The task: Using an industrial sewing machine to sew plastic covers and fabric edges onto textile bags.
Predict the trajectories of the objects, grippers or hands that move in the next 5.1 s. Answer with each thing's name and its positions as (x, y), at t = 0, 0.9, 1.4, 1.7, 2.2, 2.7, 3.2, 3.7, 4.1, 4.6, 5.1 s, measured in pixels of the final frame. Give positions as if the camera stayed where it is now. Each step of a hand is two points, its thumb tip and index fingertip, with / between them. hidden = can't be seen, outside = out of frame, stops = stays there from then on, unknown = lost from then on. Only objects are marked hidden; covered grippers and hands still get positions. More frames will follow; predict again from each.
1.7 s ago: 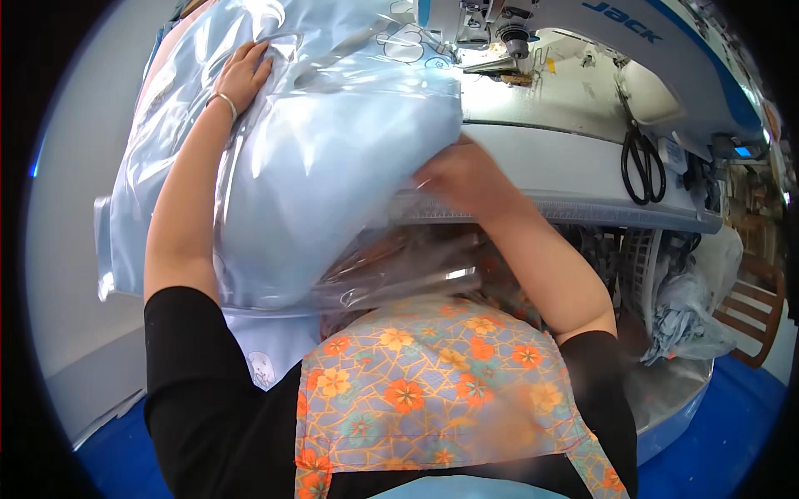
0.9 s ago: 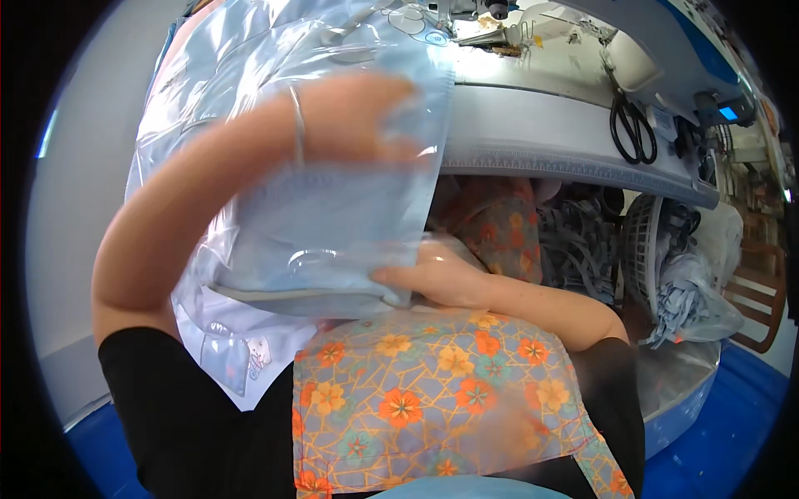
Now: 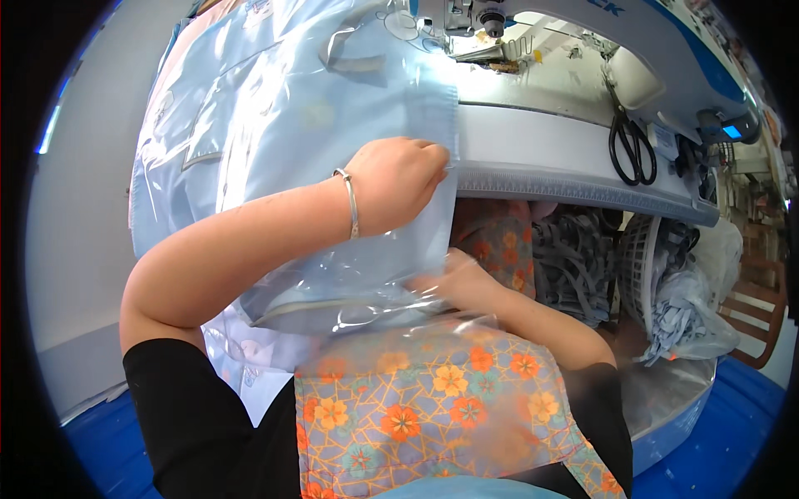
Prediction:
light blue printed fabric bag with clear plastic cover: (327, 143) (319, 124) (314, 147) (315, 145) (314, 122) (331, 171) (341, 186) (327, 188) (318, 191) (337, 184) (338, 167)
left hand: (435, 171)/(429, 170) (435, 234)/(435, 150) (412, 202)/(419, 179) (422, 195)/(429, 184) (428, 148)/(438, 138) (436, 98)/(432, 93) (421, 142)/(450, 93) (436, 119)/(440, 87) (429, 121)/(440, 82) (418, 121)/(443, 81) (409, 103)/(442, 70)
right hand: (408, 289)/(399, 271) (434, 204)/(417, 191) (439, 214)/(415, 205) (403, 267)/(390, 245) (411, 229)/(407, 215) (404, 231)/(386, 210) (446, 208)/(425, 197) (410, 238)/(380, 219) (459, 193)/(442, 186) (432, 234)/(425, 218) (446, 212)/(437, 197)

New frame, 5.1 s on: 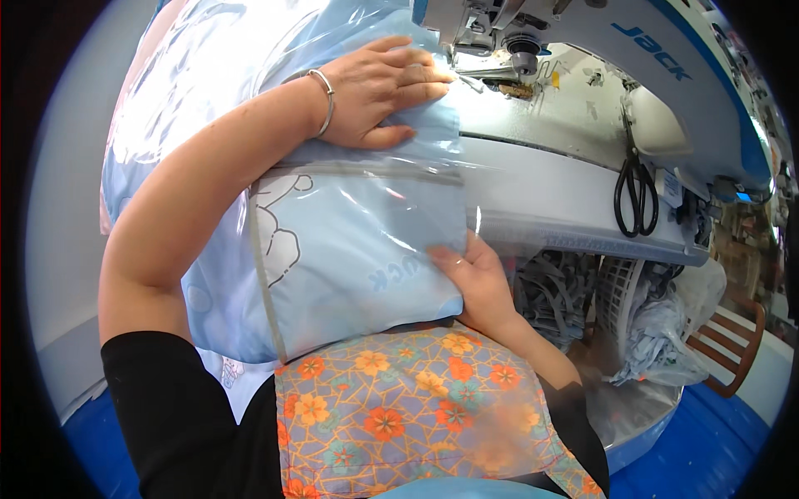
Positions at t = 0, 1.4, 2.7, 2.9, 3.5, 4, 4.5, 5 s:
light blue printed fabric bag with clear plastic cover: (318, 193) (320, 189) (324, 243) (322, 228) (298, 221) (306, 232) (297, 200) (307, 269)
left hand: (403, 121)/(445, 84) (392, 97)/(425, 75) (429, 162)/(446, 101) (429, 161)/(443, 101) (378, 380)/(406, 324) (280, 256)/(290, 209) (383, 313)/(389, 284) (450, 118)/(453, 86)
right hand: (434, 253)/(425, 230) (459, 212)/(454, 178) (445, 260)/(429, 236) (455, 255)/(443, 231) (458, 164)/(442, 163) (413, 185)/(432, 130) (387, 314)/(372, 285) (459, 230)/(442, 217)

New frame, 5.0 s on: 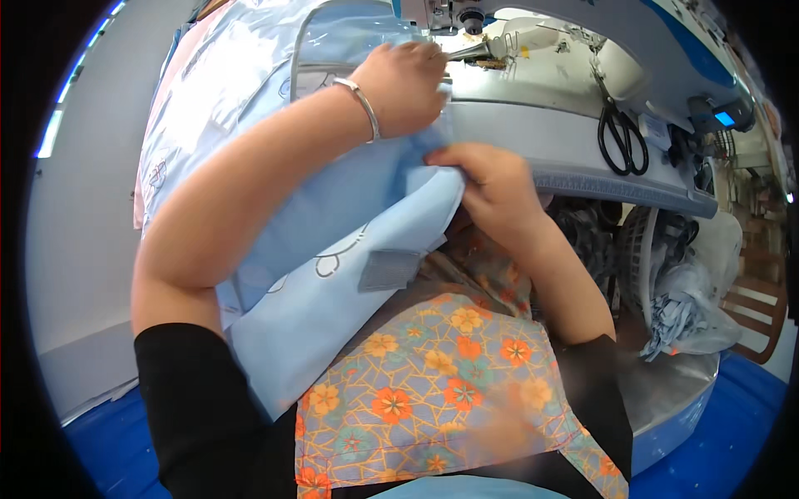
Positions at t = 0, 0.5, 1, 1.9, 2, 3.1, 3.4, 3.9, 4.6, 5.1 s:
light blue printed fabric bag with clear plastic cover: (325, 200) (341, 185) (372, 176) (362, 173) (361, 170) (387, 192) (387, 192) (387, 192) (340, 181) (348, 178)
pale blue fabric strap: hidden hidden hidden (678, 314) (674, 276) (550, 100) (417, 142) (275, 148) (368, 101) (375, 134)
left hand: (437, 88)/(438, 66) (406, 116)/(435, 82) (410, 100)/(433, 74) (400, 86)/(423, 68) (396, 87)/(417, 70) (510, 87)/(530, 107) (454, 55)/(467, 84) (386, 178)/(414, 165) (421, 65)/(415, 71) (421, 74)/(417, 68)
right hand: (456, 174)/(438, 160) (475, 188)/(461, 185) (574, 201)/(569, 188) (677, 307)/(677, 310) (666, 286)/(666, 286) (578, 72)/(579, 104) (492, 61)/(494, 72) (479, 85)/(470, 70) (471, 120)/(459, 106) (453, 57)/(460, 27)

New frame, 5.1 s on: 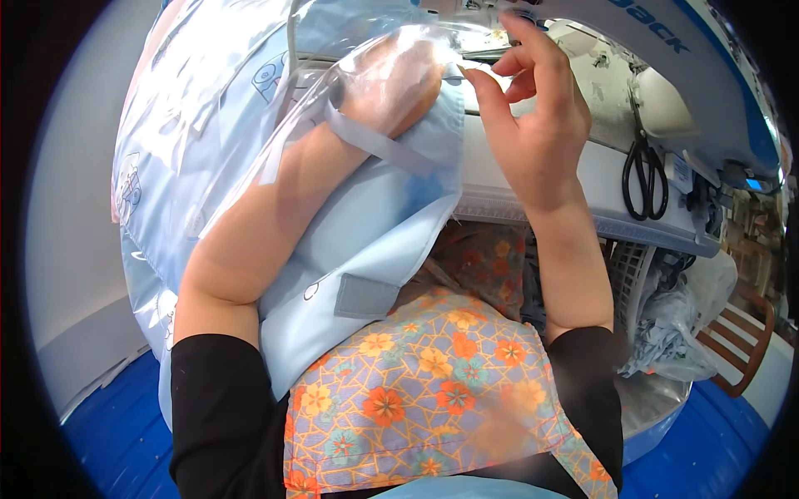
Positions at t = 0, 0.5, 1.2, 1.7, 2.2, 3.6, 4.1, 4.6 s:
light blue printed fabric bag with clear plastic cover: (337, 212) (342, 206) (342, 210) (285, 165) (324, 209) stops
pale blue fabric strap: (371, 140) (370, 123) (371, 135) (374, 176) stops
left hand: (432, 68)/(427, 60) (435, 65)/(426, 65) (444, 69)/(428, 63) (372, 237)/(393, 188) (431, 94)/(453, 75) (432, 86)/(452, 63) (437, 79)/(445, 68) (438, 75)/(440, 69)
right hand: (480, 66)/(497, 30) (451, 166)/(447, 158) (461, 113)/(458, 102) (455, 110)/(454, 97) (454, 117)/(448, 95) (488, 81)/(486, 64) (485, 77)/(479, 55) (536, 43)/(535, 44)

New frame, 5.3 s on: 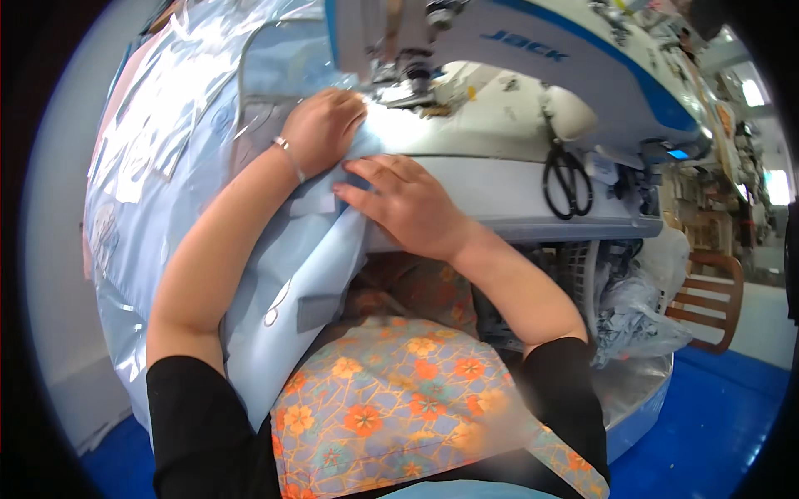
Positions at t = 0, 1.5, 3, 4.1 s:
light blue printed fabric bag with clear plastic cover: (281, 231) (271, 235) (261, 238) (268, 224)
left hand: (355, 120)/(359, 114) (318, 149)/(322, 135) (336, 127)/(352, 108) (345, 106)/(347, 103)
right hand: (372, 201)/(351, 185) (396, 175)/(384, 169) (389, 164)/(378, 156) (392, 157)/(375, 145)

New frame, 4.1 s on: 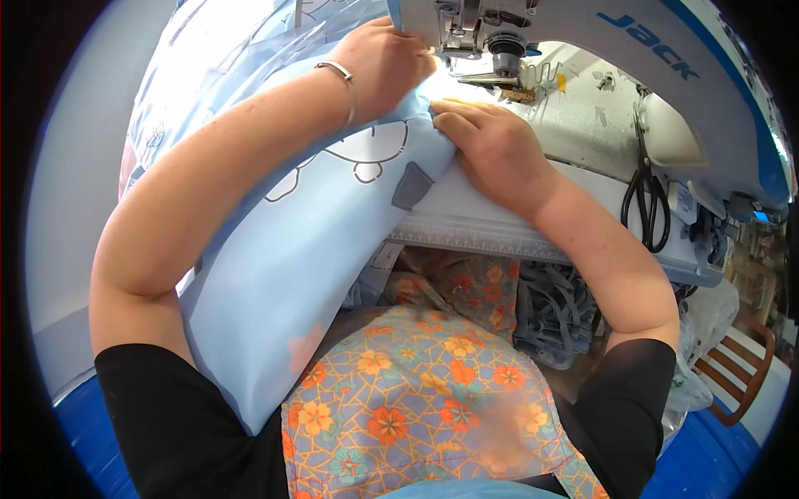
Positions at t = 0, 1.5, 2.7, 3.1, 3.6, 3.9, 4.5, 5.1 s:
light blue printed fabric bag with clear plastic cover: (306, 193) (308, 180) (278, 218) (284, 217) (353, 231) (347, 216) (349, 225) (354, 219)
left hand: (410, 71)/(413, 68) (420, 94)/(419, 92) (250, 139)/(249, 88) (235, 91)/(250, 74) (290, 37)/outside (382, 37)/(399, 22) (409, 101)/(409, 94) (428, 130)/(434, 106)
right hand: (458, 139)/(440, 122) (451, 138)/(440, 121) (430, 134)/(431, 105) (395, 226)/(377, 218) (518, 170)/(509, 132) (448, 172)/(425, 148) (433, 177)/(421, 143) (458, 201)/(433, 159)

